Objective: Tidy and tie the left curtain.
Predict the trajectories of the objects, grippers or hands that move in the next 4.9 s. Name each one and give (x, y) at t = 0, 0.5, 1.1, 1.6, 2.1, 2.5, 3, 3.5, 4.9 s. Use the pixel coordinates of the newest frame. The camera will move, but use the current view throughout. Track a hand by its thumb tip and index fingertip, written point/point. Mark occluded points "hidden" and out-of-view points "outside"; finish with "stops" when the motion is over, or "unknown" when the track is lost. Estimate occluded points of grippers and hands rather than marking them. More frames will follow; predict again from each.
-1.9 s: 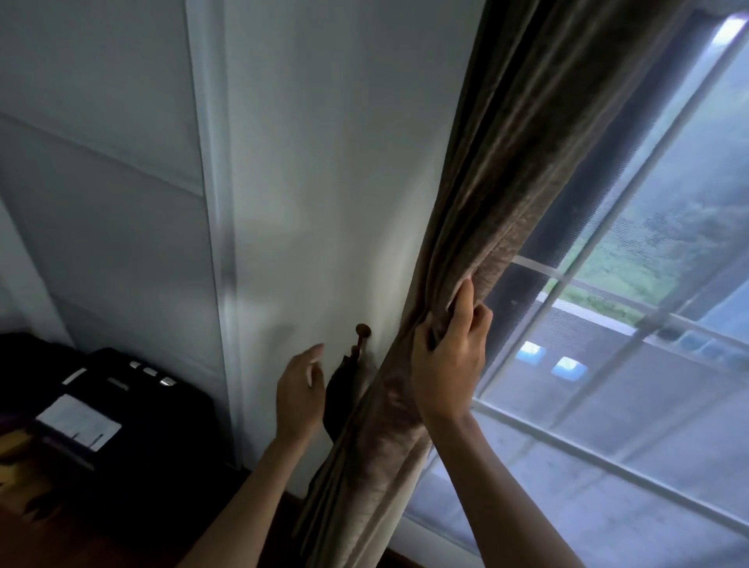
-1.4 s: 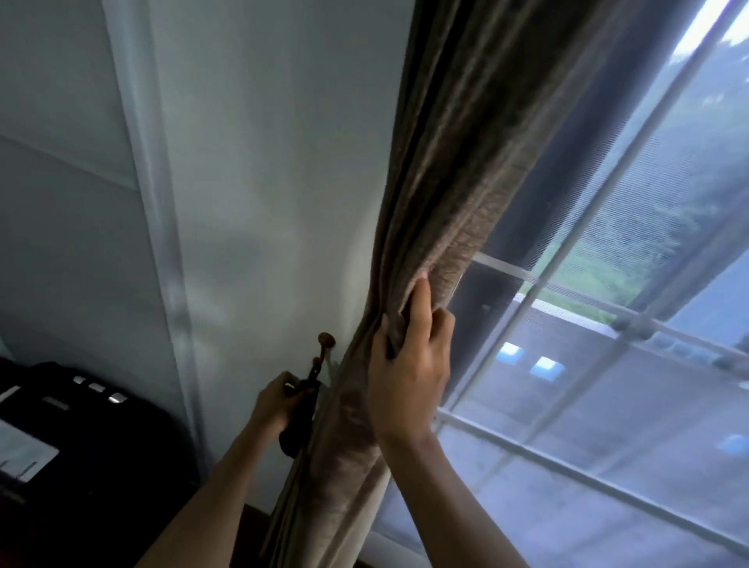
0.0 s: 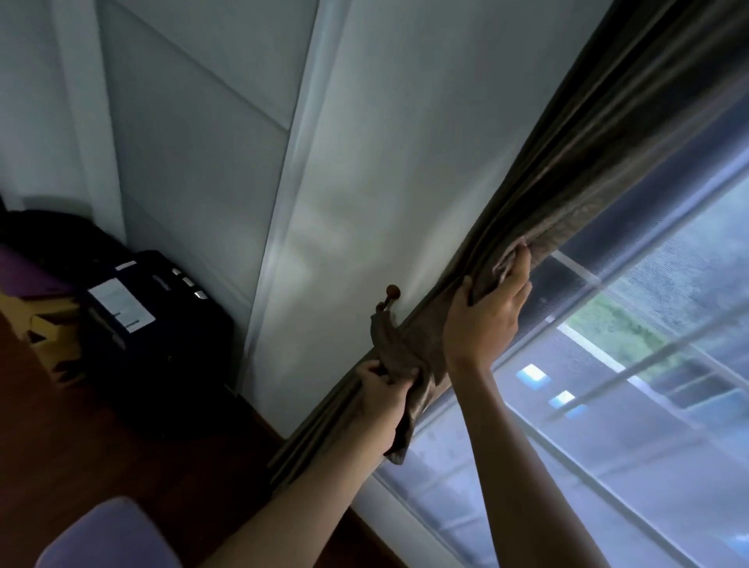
brown curtain: (515, 223) (515, 231) (517, 231) (514, 241) (524, 231) (521, 236) (531, 249) (513, 255) (500, 257)
brown fabric curtain tieback: (404, 369) (404, 376) (408, 401) (415, 402) (429, 401) (431, 405) (425, 408) (423, 410) (425, 372)
left hand: (423, 374)/(396, 370) (426, 374)/(427, 388) (429, 375)/(384, 318) (447, 368)/(401, 300) (467, 353)/(449, 322) (445, 361)/(437, 346) (441, 360)/(429, 344) (436, 358)/(423, 336) (414, 350)/(408, 332)
right hand: (472, 283)/(524, 248) (469, 281)/(523, 243) (473, 284)/(526, 252) (476, 287)/(529, 257) (473, 281)/(529, 249) (473, 288)/(531, 253) (478, 388)/(465, 387) (433, 386)/(435, 367) (448, 375)/(445, 365)

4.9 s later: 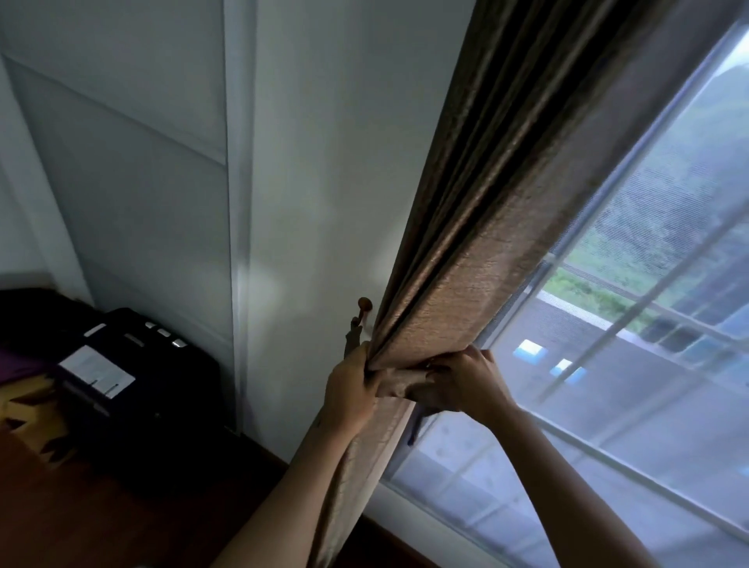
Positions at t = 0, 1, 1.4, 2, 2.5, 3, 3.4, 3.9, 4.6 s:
brown curtain: (456, 252) (425, 257) (405, 264) (409, 265) (431, 271) (431, 270) (421, 269) (438, 270) (432, 271)
brown fabric curtain tieback: (404, 383) (382, 387) (365, 390) (363, 379) (381, 386) (373, 382) (357, 383) (344, 365) (367, 389)
left hand: (390, 361)/(381, 345) (377, 370)/(367, 338) (376, 367)/(362, 338) (365, 342)/(368, 353) (384, 348)/(388, 354) (370, 352)/(378, 334) (345, 369)/(339, 367) (343, 400)/(332, 399) (354, 455)/(353, 432)
right hand: (430, 379)/(426, 369) (361, 391)/(390, 345) (373, 373)/(373, 355) (379, 380)/(379, 354) (393, 384)/(394, 364) (376, 394)/(397, 362) (363, 397)/(384, 367) (375, 404)/(394, 368) (366, 390)/(368, 393)

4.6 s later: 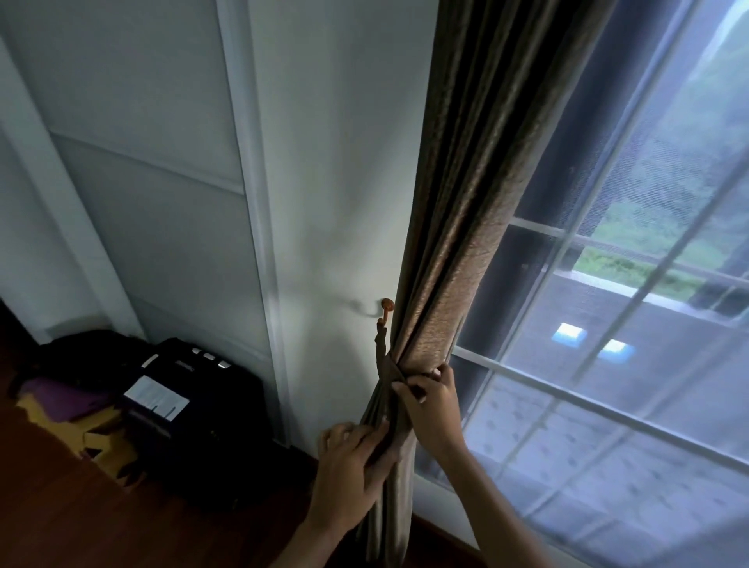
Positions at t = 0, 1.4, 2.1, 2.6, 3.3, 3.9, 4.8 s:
brown curtain: (445, 263) (436, 265) (442, 263) (440, 262) (432, 256) (419, 248) (349, 221)
brown fabric curtain tieback: (398, 384) (382, 383) (393, 386) (394, 393) (419, 395) (438, 406) (378, 354)
left hand: (392, 447)/(389, 426) (388, 424)/(390, 411) (380, 357)/(387, 367) (375, 369)/(369, 373) (419, 399)/(394, 377) (432, 376)/(387, 352) (347, 345)/(333, 336)
right hand: (396, 385)/(400, 388) (407, 382)/(412, 391) (398, 390)/(396, 393) (409, 388)/(405, 392) (442, 407)/(425, 387) (438, 409)/(422, 392) (417, 337)/(403, 337)

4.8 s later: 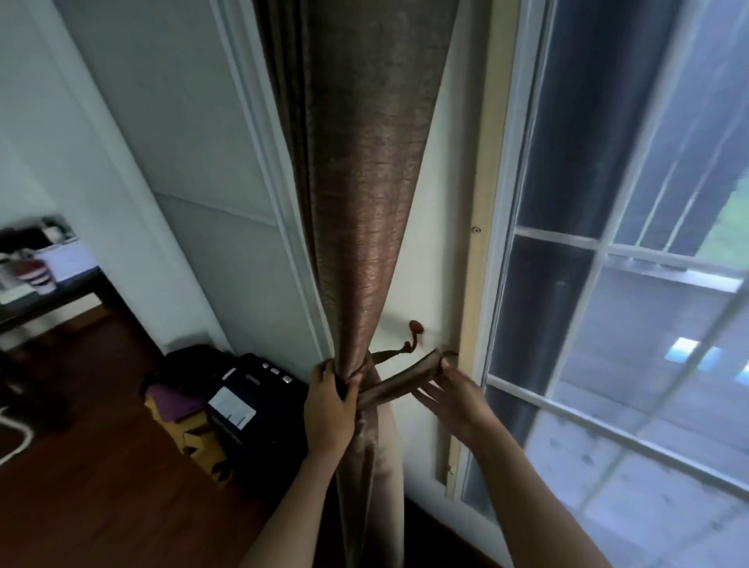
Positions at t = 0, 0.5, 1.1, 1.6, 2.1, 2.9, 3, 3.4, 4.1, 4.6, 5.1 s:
brown curtain: (357, 246) (359, 246) (370, 248) (376, 249) (428, 266) (468, 257) (471, 259) (462, 252) (458, 253) (459, 258) (462, 279)
brown fabric curtain tieback: (398, 382) (385, 388) (388, 395) (389, 397) (411, 420) (449, 404) (453, 403) (446, 405) (430, 395) stops
left hand: (357, 374)/(346, 363) (358, 372)/(343, 363) (367, 385)/(347, 374) (370, 383)/(353, 372) (403, 401)/(394, 373) (428, 399)/(430, 393) (430, 402)/(431, 394) (424, 406)/(418, 392) (417, 381)/(415, 367) (420, 418)/(416, 420) (409, 415)/(409, 418)
right hand: (440, 365)/(426, 363) (408, 344)/(405, 347) (409, 347)/(407, 338) (410, 356)/(409, 343) (425, 424)/(427, 400) (466, 431)/(475, 435) (443, 436)/(462, 442) (468, 449)/(464, 447) (449, 384)/(458, 390) (454, 376)/(464, 373) (449, 446)/(446, 447)

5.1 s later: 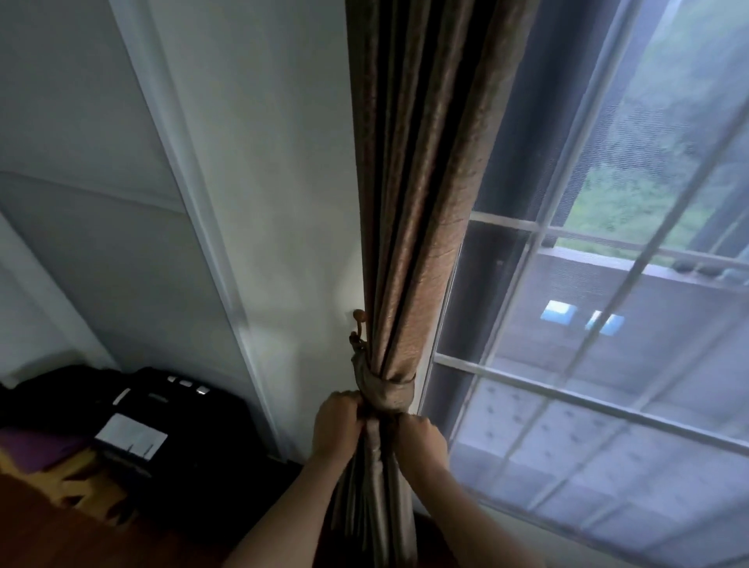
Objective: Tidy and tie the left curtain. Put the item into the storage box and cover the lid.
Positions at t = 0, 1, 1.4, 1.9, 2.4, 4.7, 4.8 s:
brown curtain: (410, 263) (418, 471) stops
left hand: (364, 405)/(364, 408) (285, 457)/(294, 421) (225, 516)/(235, 455) outside/(137, 566) outside outside outside
right hand: (407, 427)/(403, 428) (357, 508)/(400, 476) outside/(357, 534) outside outside outside outside

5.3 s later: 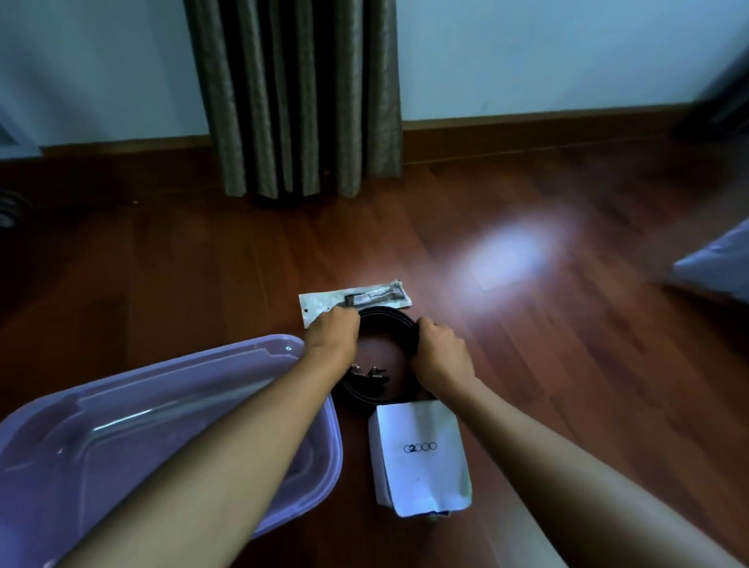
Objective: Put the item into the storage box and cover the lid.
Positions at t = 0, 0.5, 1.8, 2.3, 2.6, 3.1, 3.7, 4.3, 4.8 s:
coiled black belt: (380, 355) (262, 324) (90, 513) stops
small white cardboard box: (420, 457) (420, 457) (420, 457) (411, 457) (393, 397) (242, 425) (249, 428) stops
small white plastic packet: (355, 300) (355, 300) (355, 300) (355, 300) (355, 300) (355, 300) (355, 300) (364, 298) (362, 277)
left hand: (333, 327)/(341, 315) (197, 311)/(199, 289) (15, 451)/outside (324, 457)/(326, 414) (263, 436)/(259, 392) (45, 487)/(31, 429) (134, 423)/(121, 368) (368, 314)/(373, 269) (366, 290)/(370, 246)
right hand: (426, 342)/(423, 335) (301, 300)/(299, 278) (258, 385)/(259, 372) (379, 474)/(421, 409) (369, 417)/(408, 354) (214, 449)/(248, 375) (297, 370)/(309, 341) (422, 384)/(429, 359) (433, 391)/(429, 358)

